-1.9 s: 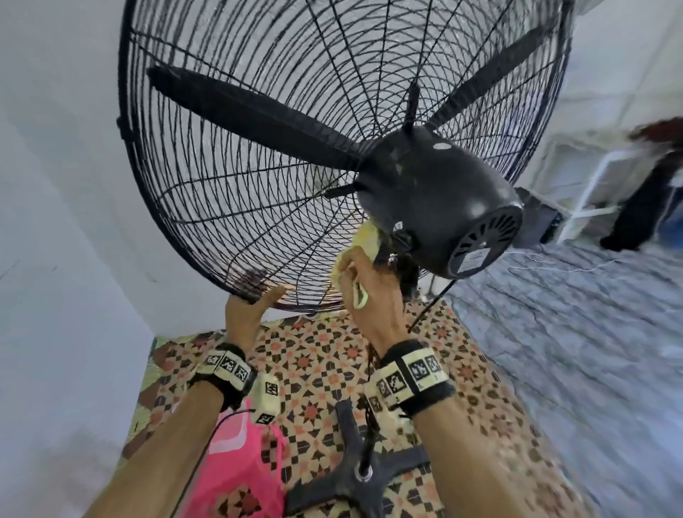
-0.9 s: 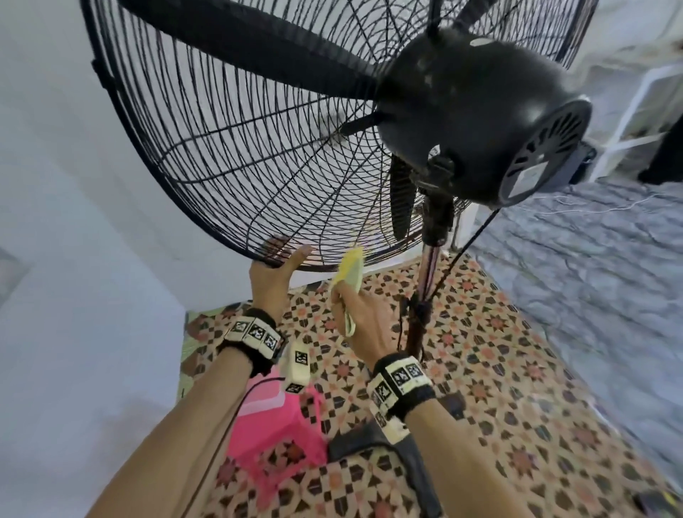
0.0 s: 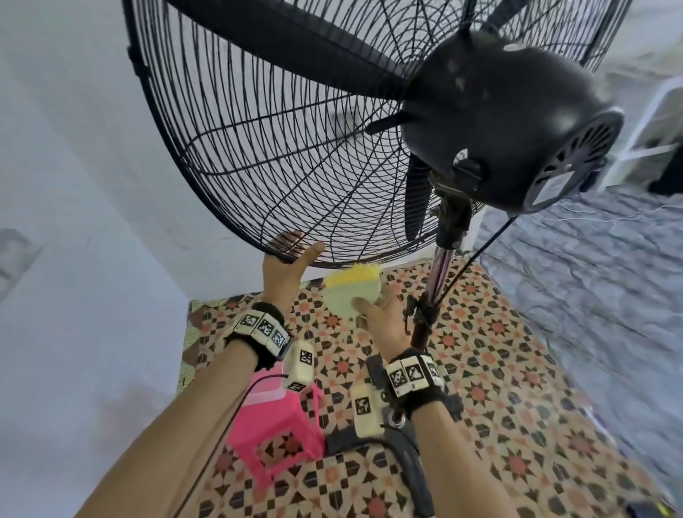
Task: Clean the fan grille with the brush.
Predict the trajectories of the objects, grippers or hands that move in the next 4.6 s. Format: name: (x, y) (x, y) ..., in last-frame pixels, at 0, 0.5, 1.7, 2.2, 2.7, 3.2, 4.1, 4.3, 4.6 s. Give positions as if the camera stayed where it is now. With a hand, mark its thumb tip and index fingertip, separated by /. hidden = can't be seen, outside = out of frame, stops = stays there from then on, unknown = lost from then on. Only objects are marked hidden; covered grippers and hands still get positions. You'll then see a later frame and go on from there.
yellow-bristled pale green brush: (351, 289) (362, 292) hidden (382, 271) (398, 269) (359, 271) (419, 250) (394, 232) (410, 230)
right hand: (357, 301)/(371, 283) (359, 307)/(364, 302) unknown

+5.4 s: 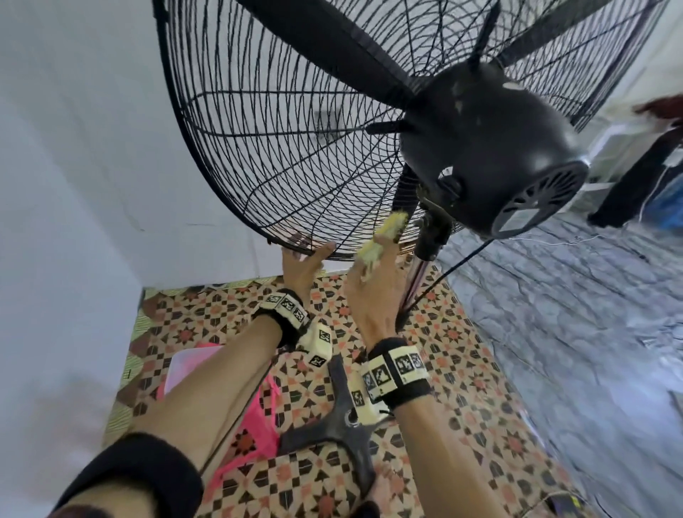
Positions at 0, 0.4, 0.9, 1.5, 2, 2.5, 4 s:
yellow-bristled pale green brush: (383, 237) (401, 234) (396, 215) (405, 207) (398, 198) (389, 191) (393, 236)
right hand: (362, 258)/(375, 234) (380, 253)/(414, 231) (366, 245)/(391, 217) (375, 243)/(406, 214) (371, 227)/(402, 196) (370, 230)/(403, 195) (371, 269)/(397, 243)

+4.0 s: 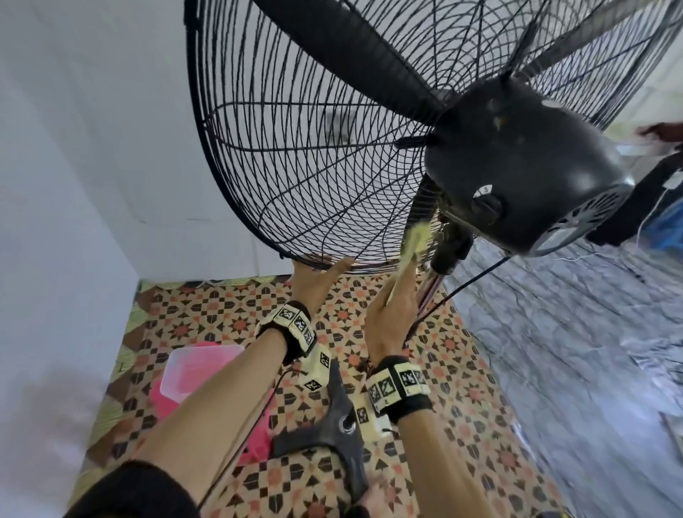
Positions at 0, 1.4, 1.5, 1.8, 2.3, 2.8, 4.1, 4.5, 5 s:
yellow-bristled pale green brush: (413, 248) (391, 284) (385, 287) (381, 282) (395, 285) (377, 284) (403, 328) (474, 316) (412, 286)
left hand: (353, 257)/(310, 243) (350, 258)/(325, 261) (351, 258)/(325, 256) (349, 262)/(331, 252) (350, 257)/(332, 259) (350, 259)/(335, 263) (395, 338)/(399, 344) (477, 341)/(480, 347) (425, 304)/(410, 309)
right hand: (388, 280)/(416, 255) (377, 299)/(390, 294) (368, 306)/(381, 295) (358, 296)/(358, 297) (365, 295)/(363, 300) (359, 294)/(356, 298) (427, 335)/(416, 330) (500, 282)/(490, 272) (499, 214)/(494, 225)

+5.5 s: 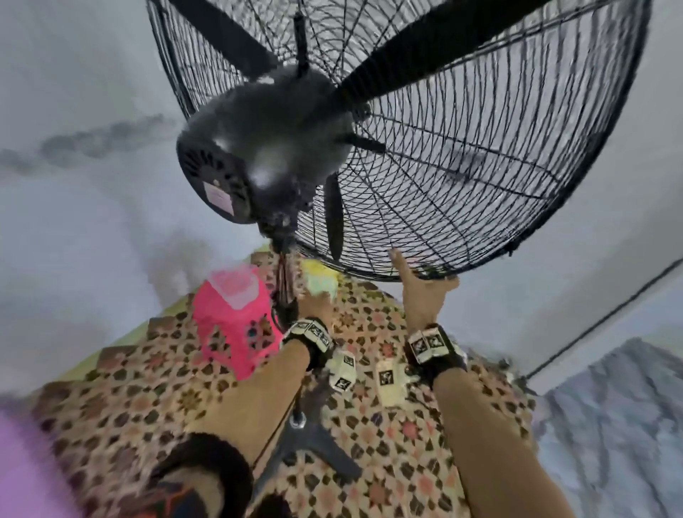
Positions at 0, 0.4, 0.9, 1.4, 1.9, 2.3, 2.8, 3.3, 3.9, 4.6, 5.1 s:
yellow-bristled pale green brush: (319, 279) (324, 284) (320, 278) (316, 267) (356, 287) (360, 288) (322, 254) (335, 263) (348, 270) (325, 247) (336, 249)
left hand: (330, 301)/(323, 304) (342, 290)/(330, 299) (328, 296)/(323, 302) (311, 282)/(300, 271) (345, 299)/(344, 281) (346, 298)/(346, 282) (318, 276)/(308, 253) (328, 278)/(322, 249) (336, 280)/(337, 264) (322, 263)/(305, 244) (348, 276)/(351, 267)
right hand: (398, 246)/(457, 280) (397, 258)/(460, 283) stops

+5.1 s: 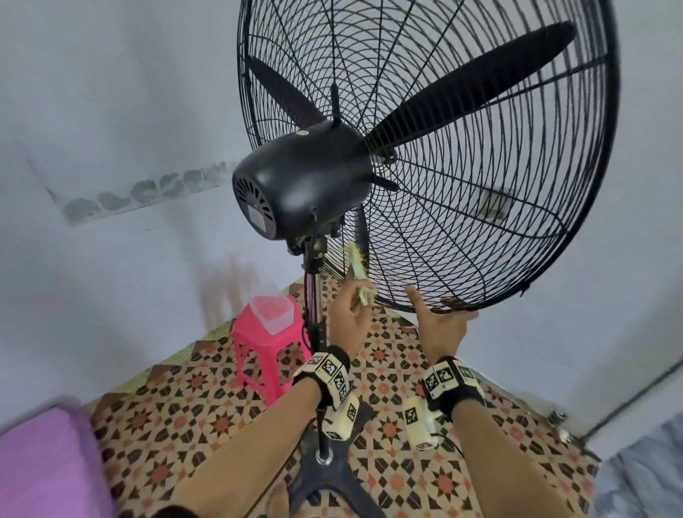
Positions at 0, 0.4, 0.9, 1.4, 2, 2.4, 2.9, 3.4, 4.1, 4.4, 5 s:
yellow-bristled pale green brush: (357, 270) (337, 259) (336, 263) (362, 265) (346, 241) (349, 236) (350, 240) (358, 245) (361, 256) (363, 271) (379, 298)
left hand: (368, 296)/(370, 287) (340, 282)/(345, 282) (332, 295)/(338, 288) (350, 297)/(353, 298) (337, 275)/(344, 269) (341, 277)/(349, 269) (343, 274)/(345, 271) (349, 272)/(349, 272) (354, 275)/(348, 285) (352, 288)/(348, 297) (373, 319)/(367, 329)

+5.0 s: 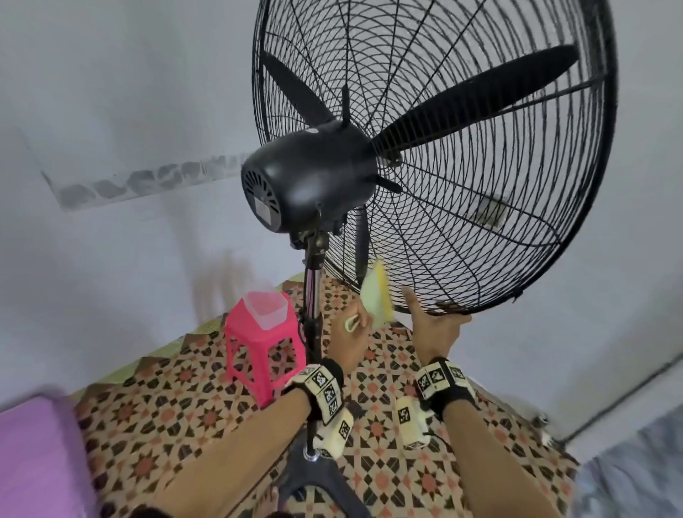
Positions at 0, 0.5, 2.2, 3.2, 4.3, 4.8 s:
yellow-bristled pale green brush: (376, 296) (384, 309) (404, 319) (403, 312) (389, 243) (381, 213)
left hand: (369, 316)/(363, 326) (378, 350)/(384, 322) unknown
right hand: (409, 285)/(468, 311) (369, 339)/(381, 301) (391, 343)/(408, 321) (398, 338)/(405, 320) (396, 240)/(404, 240) (378, 247)/(386, 212)

